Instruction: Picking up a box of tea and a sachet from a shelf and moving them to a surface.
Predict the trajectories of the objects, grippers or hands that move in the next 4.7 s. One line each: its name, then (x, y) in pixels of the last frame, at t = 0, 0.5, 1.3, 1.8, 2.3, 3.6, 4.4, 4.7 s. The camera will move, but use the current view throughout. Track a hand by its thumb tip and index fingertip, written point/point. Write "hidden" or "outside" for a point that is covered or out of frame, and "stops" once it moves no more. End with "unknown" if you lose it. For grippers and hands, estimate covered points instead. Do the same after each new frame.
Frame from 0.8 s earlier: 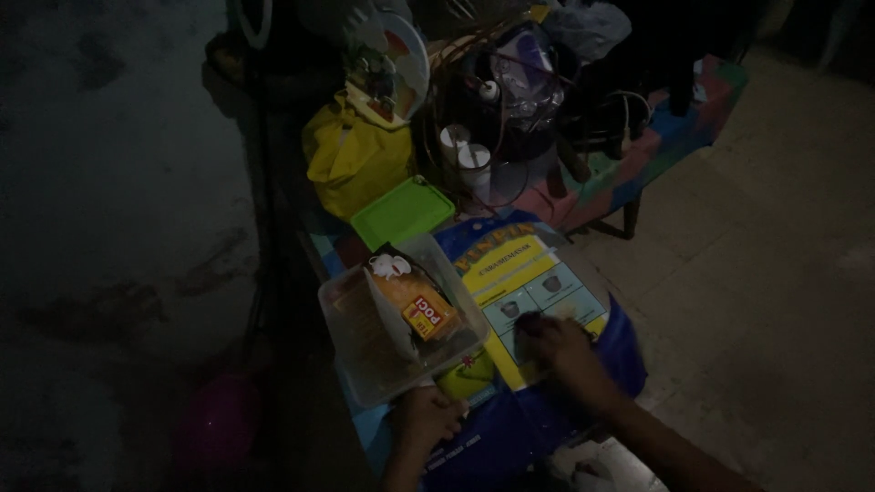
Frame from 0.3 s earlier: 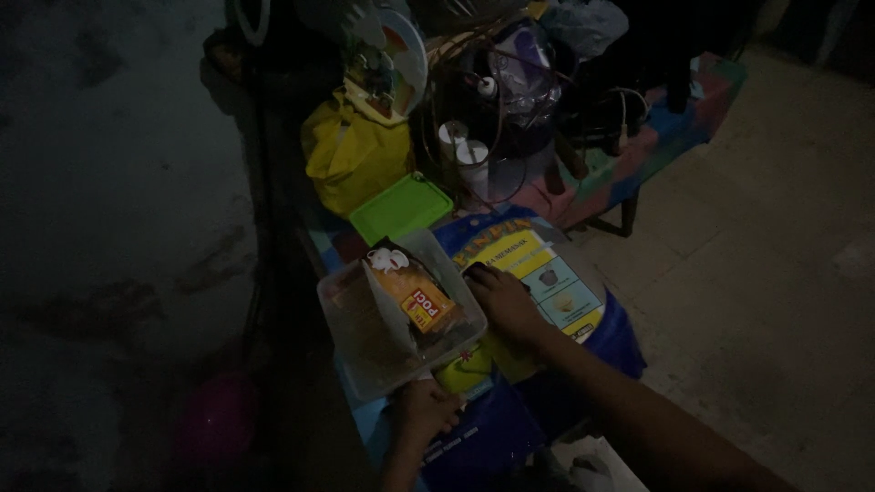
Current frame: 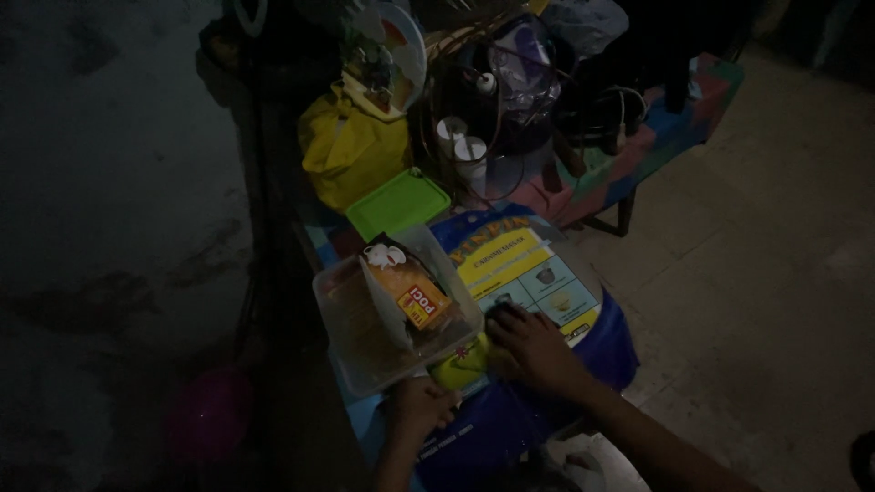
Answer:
small dark wiping cloth: (502, 317) (497, 338) (377, 418) (458, 376) (400, 410) (475, 272) (485, 266) (485, 255)
left hand: (460, 394)/(447, 407) (460, 394)/(448, 404) (379, 428)/(374, 415) (373, 435)/(354, 418) (374, 447)/(344, 420) (467, 393)/(451, 391) (474, 403)/(453, 397) (474, 402)/(452, 396)
right hand: (498, 356)/(489, 324) (508, 332)/(496, 340) (397, 449)/(373, 435) (457, 402)/(444, 388) (426, 429)/(403, 425) (479, 309)/(465, 280) (487, 298)/(466, 272) (482, 288)/(461, 265)

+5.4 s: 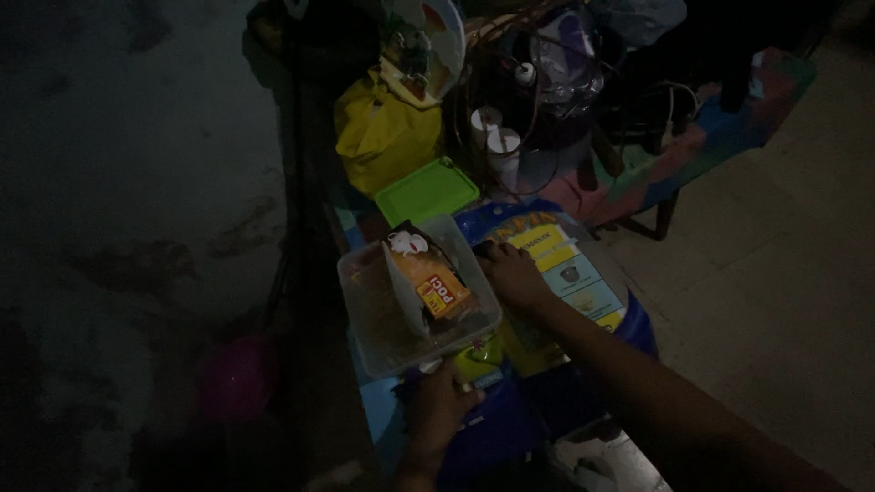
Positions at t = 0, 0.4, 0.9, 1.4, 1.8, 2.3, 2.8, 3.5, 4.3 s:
small dark wiping cloth: (487, 251) (503, 280) (496, 268) (554, 292) (531, 317) (540, 312) (571, 289) (524, 297) (483, 255)
right hand: (489, 285)/(473, 257) (502, 308)/(485, 281) (496, 297)/(487, 270) (554, 329)/(541, 290) (538, 348)/(525, 315) (537, 358)/(533, 307) (561, 329)/(558, 286) (527, 334)/(520, 293) (481, 291)/(474, 261)

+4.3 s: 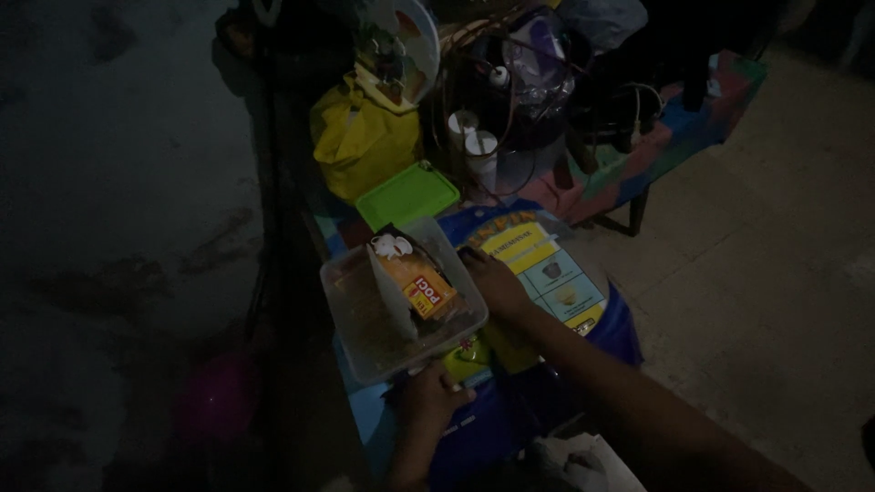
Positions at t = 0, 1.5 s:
small dark wiping cloth: (468, 256) (502, 317)
right hand: (467, 292)/(459, 262) (510, 339)/(496, 308)

